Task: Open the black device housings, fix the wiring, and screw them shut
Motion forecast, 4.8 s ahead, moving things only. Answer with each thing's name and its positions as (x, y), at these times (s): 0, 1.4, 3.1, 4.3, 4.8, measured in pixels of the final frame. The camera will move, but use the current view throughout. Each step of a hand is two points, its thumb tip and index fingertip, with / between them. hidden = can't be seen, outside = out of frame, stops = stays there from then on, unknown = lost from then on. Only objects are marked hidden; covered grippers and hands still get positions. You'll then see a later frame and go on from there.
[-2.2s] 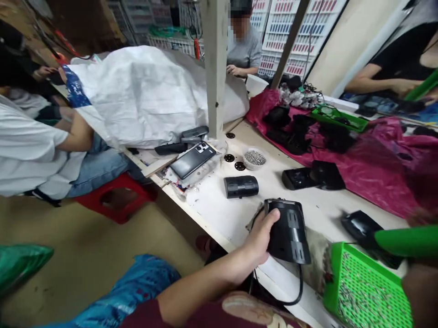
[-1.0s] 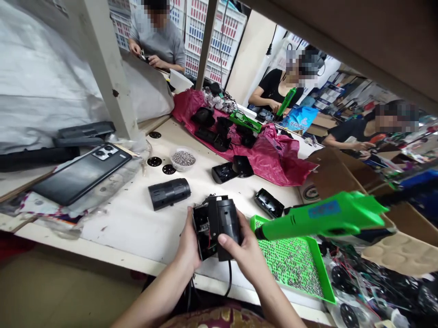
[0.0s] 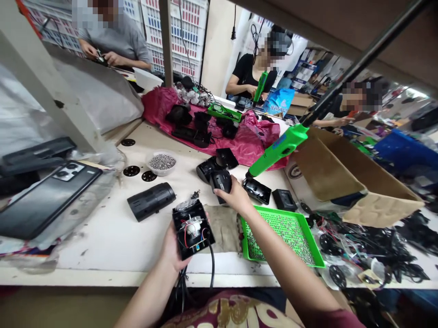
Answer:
black housing half shell: (192, 229) (199, 232) (204, 230) (204, 222) (207, 222)
small motor with wired circuit board: (193, 226) (200, 229) (207, 228) (207, 220) (210, 219)
clear round patterned lens: hidden (196, 207) (209, 207) (210, 200) (212, 201)
black power cord with plug: (212, 272) (226, 280) (219, 273) (217, 265) (216, 268)
left hand: (187, 216)/(203, 208) (185, 211)/(203, 211) (200, 238)/(193, 213) (211, 231)/(198, 204) (211, 232)/(199, 204)
right hand: (216, 190)/(228, 175) (229, 231)/(233, 216) (216, 224)/(215, 226) (215, 216)/(217, 219) (219, 215)/(220, 219)

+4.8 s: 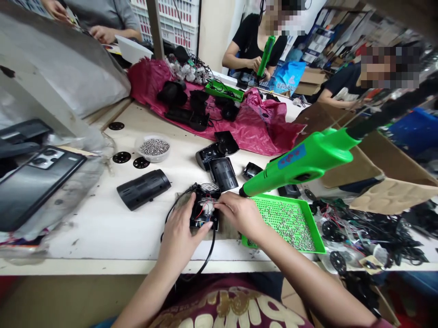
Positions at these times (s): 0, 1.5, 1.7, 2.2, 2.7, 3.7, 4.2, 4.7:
black housing half shell: (204, 210) (203, 220) (209, 208) (209, 215) (221, 221) (207, 217) (208, 213) (205, 202)
small motor with wired circuit board: (207, 208) (201, 201) (205, 209) (209, 206) (244, 194) (239, 186) (246, 186) hidden
clear round patterned lens: (209, 189) (209, 187) (211, 189) (212, 188) hidden hidden (221, 188) (212, 184)
black power cord with plug: (207, 260) (207, 260) (207, 260) (207, 260) (206, 267) (197, 265) (201, 267) hidden
left hand: (208, 221)/(194, 192) (198, 222)/(200, 209) (201, 226)/(209, 218) (211, 223)/(201, 206) (224, 242)/(223, 223) (215, 228)/(198, 195) (211, 224)/(201, 198) (212, 216)/(199, 191)
right hand: (216, 204)/(218, 208) (210, 207)/(214, 211) (212, 206)/(219, 212) (222, 208)/(226, 217) (245, 199)/(242, 205) (236, 193)/(231, 201) (237, 196)/(238, 211) unknown

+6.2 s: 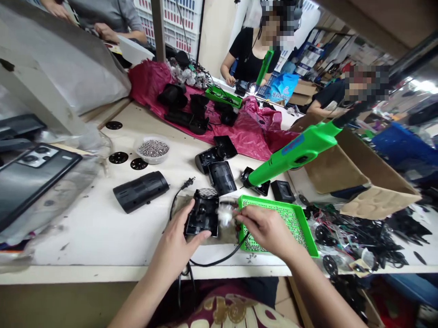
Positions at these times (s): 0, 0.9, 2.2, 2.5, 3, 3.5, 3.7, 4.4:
black housing half shell: (203, 216) (206, 212) (204, 213) (202, 213) (198, 209) (198, 210) (198, 209) (172, 202)
small motor with wired circuit board: (227, 216) (217, 267) (214, 268) (214, 268) (226, 225) (221, 230) stops
black power cord with plug: (216, 262) (192, 269) (190, 269) (190, 266) (217, 265) (211, 269) (210, 269) (214, 269)
left hand: (203, 226)/(193, 201) (203, 209)/(201, 195) (203, 207)/(198, 195) (201, 209)/(196, 193) (197, 207)/(187, 187) (190, 206)/(189, 188) (189, 206)/(189, 188) (172, 196)/(163, 181)
right hand: (239, 217)/(240, 224) (227, 262)/(227, 268) (221, 263)/(223, 266) (221, 263)/(223, 266) (239, 227)/(238, 233) (229, 231)/(230, 235) (229, 232)/(230, 236) (231, 228)/(230, 235)

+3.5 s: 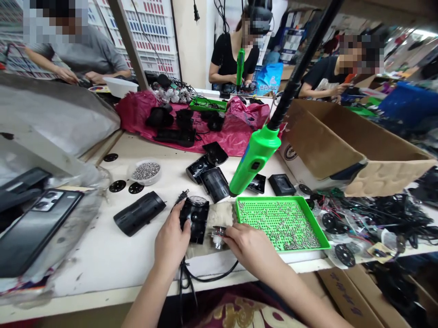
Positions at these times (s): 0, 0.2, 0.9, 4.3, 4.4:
black housing half shell: (195, 221) (194, 221) (165, 219) hidden hidden
black power cord with plug: (211, 279) (210, 279) (190, 267) stops
left hand: (185, 219)/(183, 202) (185, 219)/(183, 201) (163, 214)/(155, 201) unknown

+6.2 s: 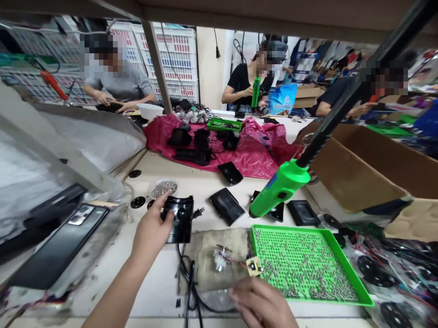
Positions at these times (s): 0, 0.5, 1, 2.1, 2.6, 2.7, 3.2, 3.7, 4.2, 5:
black housing half shell: (177, 220) (197, 256) (206, 276) (207, 252) (208, 255) (207, 252) (206, 249) (202, 251) (196, 267) (198, 260)
clear round patterned lens: (220, 298) (226, 234) (207, 241) (211, 226) (211, 227) (210, 225) (204, 226) (202, 223) (193, 240) (195, 234)
left hand: (170, 210)/(169, 191) (185, 242)/(186, 225) (190, 257)/(194, 239) (195, 236)/(198, 222) (196, 237)/(200, 223) (195, 236)/(200, 223) (194, 234)/(197, 222) (191, 239)/(192, 219) (190, 255)/(184, 234) (196, 285)/(196, 282)
right hand: (235, 305)/(224, 301) (235, 237)/(232, 238) (217, 246)/(213, 245) (218, 225)/(219, 227) (220, 226)/(223, 231) (221, 227)/(222, 232) (214, 229)/(214, 224) (216, 228)/(216, 222) (228, 255)/(228, 242) (231, 252)/(230, 249)

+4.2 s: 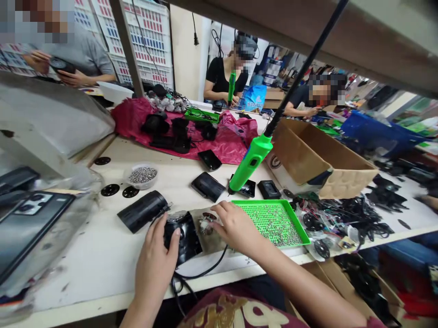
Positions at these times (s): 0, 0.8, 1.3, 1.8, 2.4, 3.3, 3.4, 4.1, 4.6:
black housing half shell: (182, 239) (184, 233) (182, 224) (179, 224) (180, 225) (182, 224) stops
small motor with wired circuit board: (206, 224) (205, 225) (194, 225) (190, 236) (182, 224) stops
clear round patterned lens: (177, 217) (180, 211) (178, 204) (176, 204) (177, 203) (179, 202) stops
black power cord with plug: (200, 274) (200, 274) (200, 274) (200, 274) (200, 274) (200, 274) (200, 274) (195, 270) (193, 284)
left hand: (176, 228)/(168, 213) (183, 252)/(183, 251) (188, 244)/(183, 236) (188, 250)/(172, 232) (187, 237)/(166, 214) (188, 236)/(167, 213) (188, 235)/(167, 213) (184, 248)/(167, 221) (174, 282)/(163, 283)
right hand: (211, 224)/(211, 214) (213, 223)/(212, 222) (210, 223)/(206, 226) (203, 227)/(199, 231) (188, 217)/(189, 217) (195, 218)/(194, 221) (194, 218)/(193, 220) (210, 227)/(211, 215) (210, 224)/(205, 217)

